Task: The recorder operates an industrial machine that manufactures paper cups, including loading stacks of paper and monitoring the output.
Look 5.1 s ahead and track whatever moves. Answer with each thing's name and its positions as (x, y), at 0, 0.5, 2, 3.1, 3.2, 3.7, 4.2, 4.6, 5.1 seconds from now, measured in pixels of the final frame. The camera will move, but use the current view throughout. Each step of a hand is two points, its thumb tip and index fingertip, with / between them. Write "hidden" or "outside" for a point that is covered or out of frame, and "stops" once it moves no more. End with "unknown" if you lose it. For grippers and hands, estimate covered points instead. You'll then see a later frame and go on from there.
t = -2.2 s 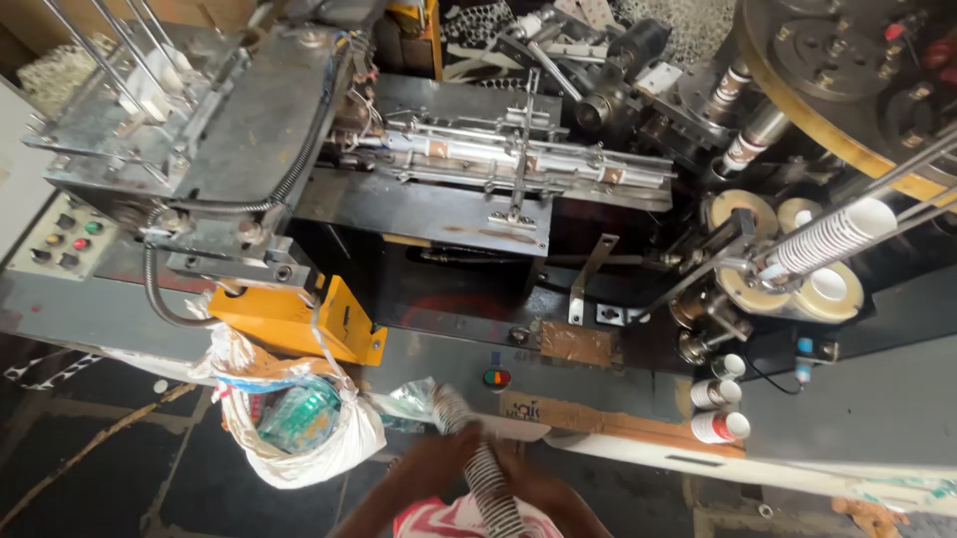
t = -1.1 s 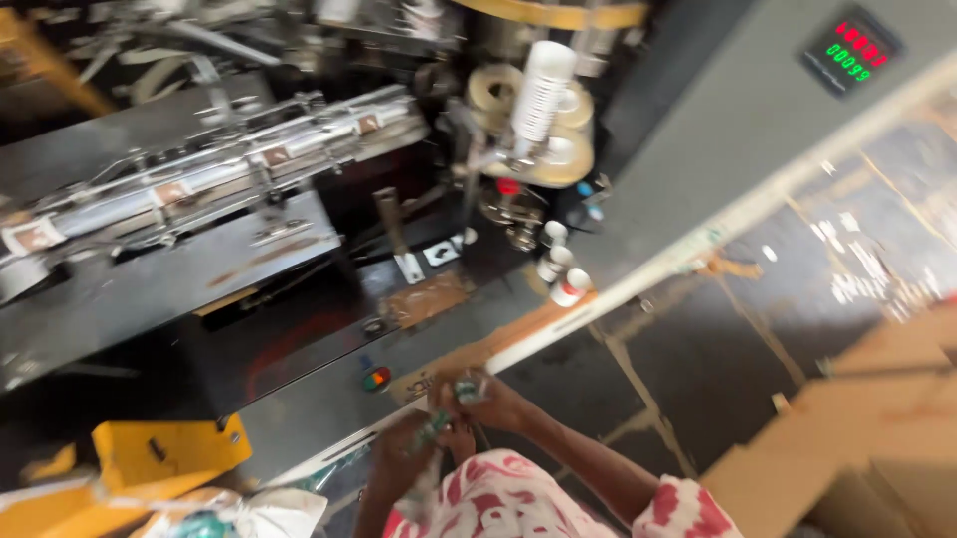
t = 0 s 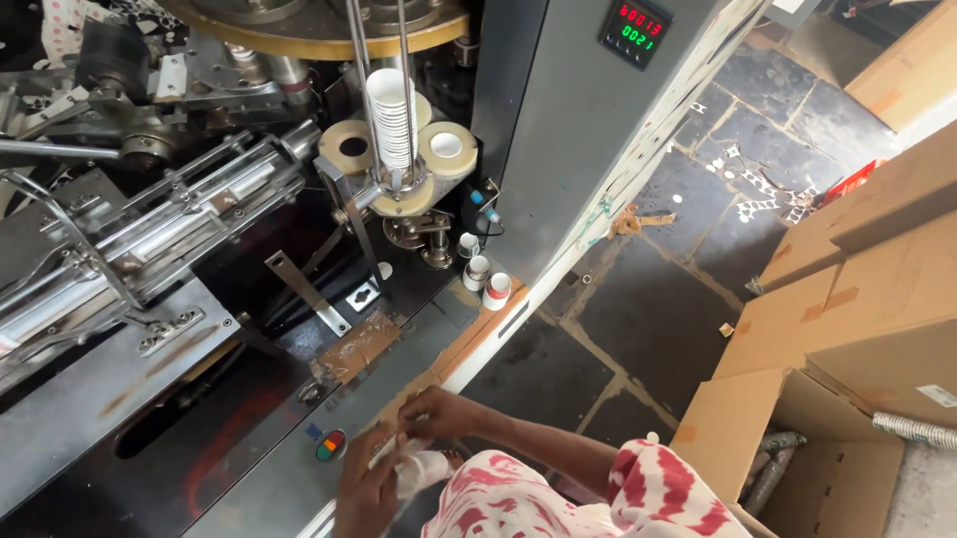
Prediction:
plastic-sleeved stack of paper cups: (419, 469) (493, 444) (456, 490) (439, 464) (440, 465) (443, 443) (872, 460) (877, 415) (877, 415)
left hand: (388, 462)/(393, 439) outside (429, 505)/(434, 506) (425, 489)/(420, 479) (431, 486)/(425, 483) (406, 466)/(408, 463) (461, 495)/(457, 493) (470, 492)/(477, 467) (439, 462)/(441, 446)
right hand: (408, 433)/(403, 433) (497, 422)/(507, 428) (450, 485)/(448, 493) (438, 477)/(425, 465) (441, 479)/(424, 467) (433, 479)/(434, 482) (723, 443)/(726, 441) (490, 529)/(474, 530) (466, 516)/(440, 521)

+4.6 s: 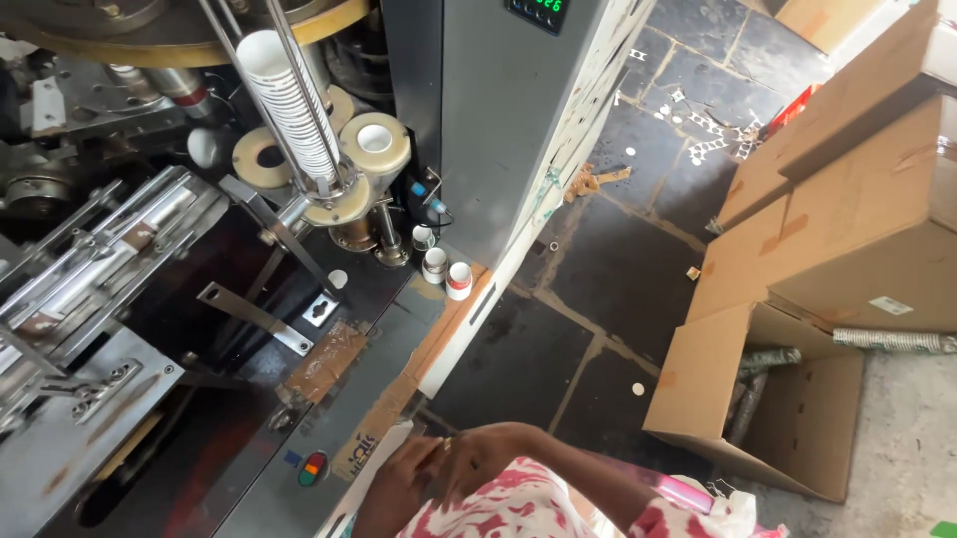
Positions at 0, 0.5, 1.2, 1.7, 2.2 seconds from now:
left hand: (429, 464)/(432, 438) (388, 450)/(388, 433) (221, 494)/(214, 443) unknown
right hand: (453, 496)/(438, 500) (420, 500)/(397, 509) (395, 489)/(371, 501) (428, 512)/(420, 508) (433, 503)/(433, 501)

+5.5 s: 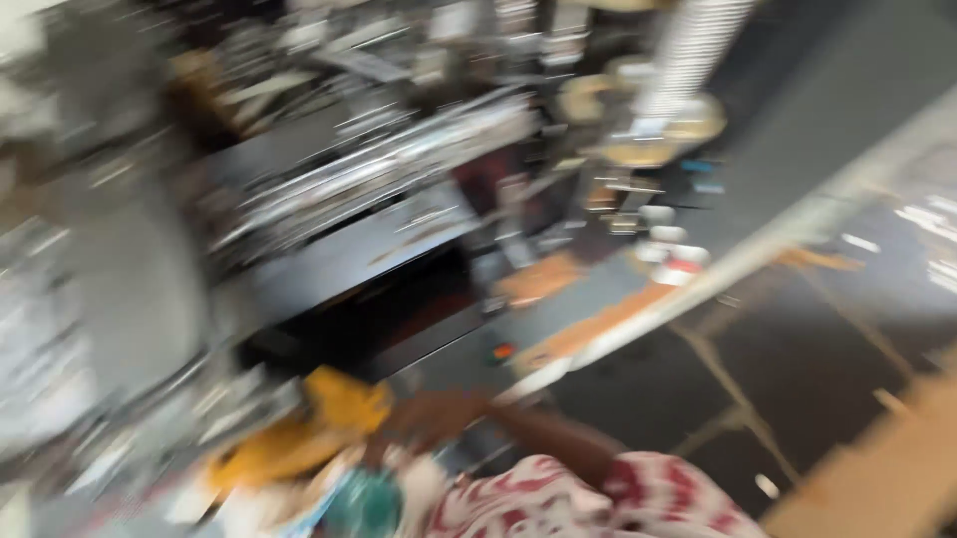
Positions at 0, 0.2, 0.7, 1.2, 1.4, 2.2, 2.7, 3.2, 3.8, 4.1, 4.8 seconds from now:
stack of white paper cups: (688, 52) (688, 52) (688, 52) (688, 52) (688, 52) (688, 52) (688, 52) (688, 52) (583, 8) (568, 17) outside
clear plastic sleeve with green print: hidden (449, 504) (401, 468) (415, 469) (441, 420) (484, 420) (472, 432) (497, 404) (456, 376) (484, 360) (456, 389)
right hand: (580, 324)/(523, 285) (576, 131)/(441, 91) (510, 327)/(575, 261) (809, 235)/(875, 208) (530, 359)/(531, 339) (508, 406)/(494, 392) (519, 421)/(509, 414) (573, 411)/(574, 390) (548, 102)/(566, 47) (534, 114)/(556, 55) (510, 32)/outside

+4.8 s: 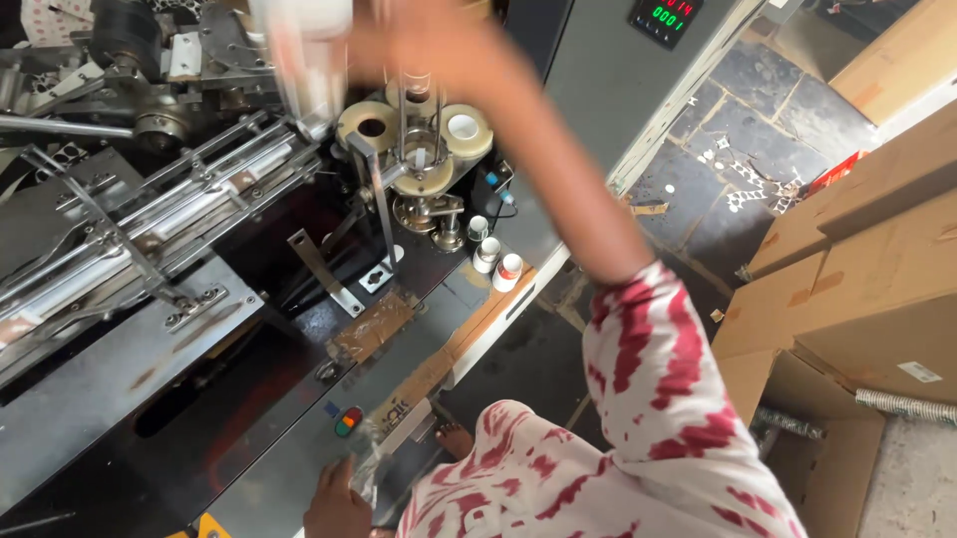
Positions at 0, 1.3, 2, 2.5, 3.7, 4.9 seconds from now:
stack of white paper cups: (311, 52) (380, 398) (356, 524) (335, 528) (440, 449) (433, 460)
clear plastic sleeve with green print: (366, 463) (358, 414) (354, 453) (353, 456) (433, 440) (425, 447)
left hand: (352, 493)/(352, 459) (381, 429)/(346, 404) (316, 517)/(212, 523) (360, 480)/(341, 470) (433, 444)/(421, 445) (413, 453)/(409, 443)
right hand: (324, 111)/(297, 13) (388, 421)/(350, 393) (335, 474)/(328, 467) (346, 376)/(360, 368) (429, 431)/(430, 437) (417, 436)/(412, 423)

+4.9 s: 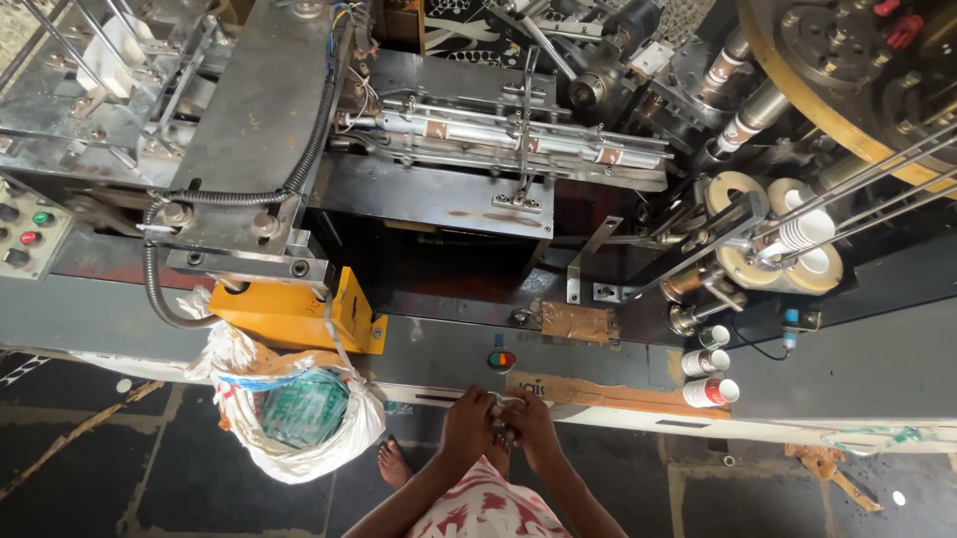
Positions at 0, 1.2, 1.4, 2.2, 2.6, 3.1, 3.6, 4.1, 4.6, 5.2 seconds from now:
left hand: (491, 414)/(495, 404) (575, 406)/(564, 401) (572, 415)/(570, 407) outside/(364, 512) outside outside outside outside outside outside

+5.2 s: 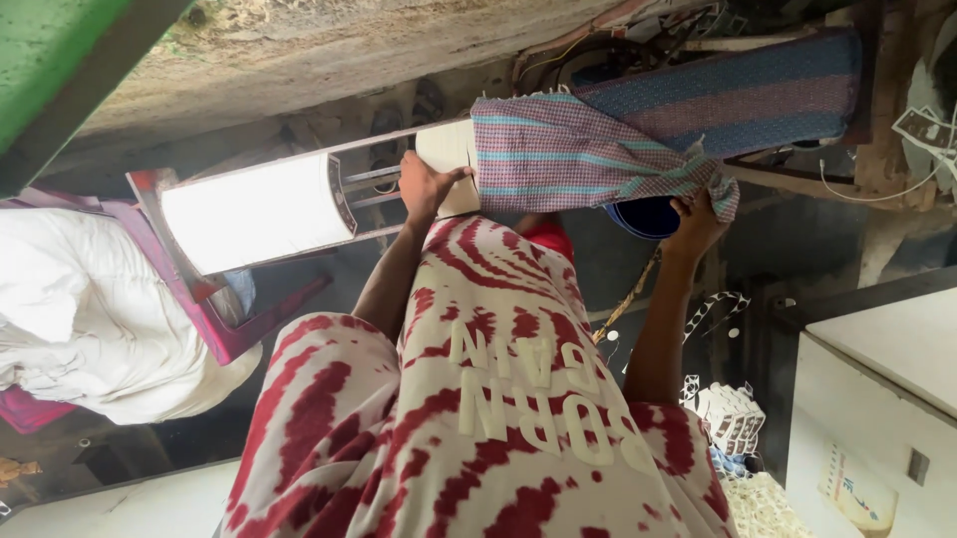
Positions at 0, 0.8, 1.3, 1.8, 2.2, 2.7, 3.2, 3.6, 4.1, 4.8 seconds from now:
pink and blue striped towel: (583, 154) (530, 222) (565, 289) (565, 289) hidden hidden hidden hidden hidden hidden
stack of curved paper cup blanks: (447, 164) (375, 266) (580, 363) outside outside outside outside outside outside outside
left hand: (471, 172)/(420, 161) (372, 278)/(350, 263) (570, 371)/(583, 312) outside outside outside outside outside outside outside
right hand: (708, 187)/(710, 178) (548, 247)/(556, 225) (698, 396)/(669, 330) outside outside outside outside outside outside outside

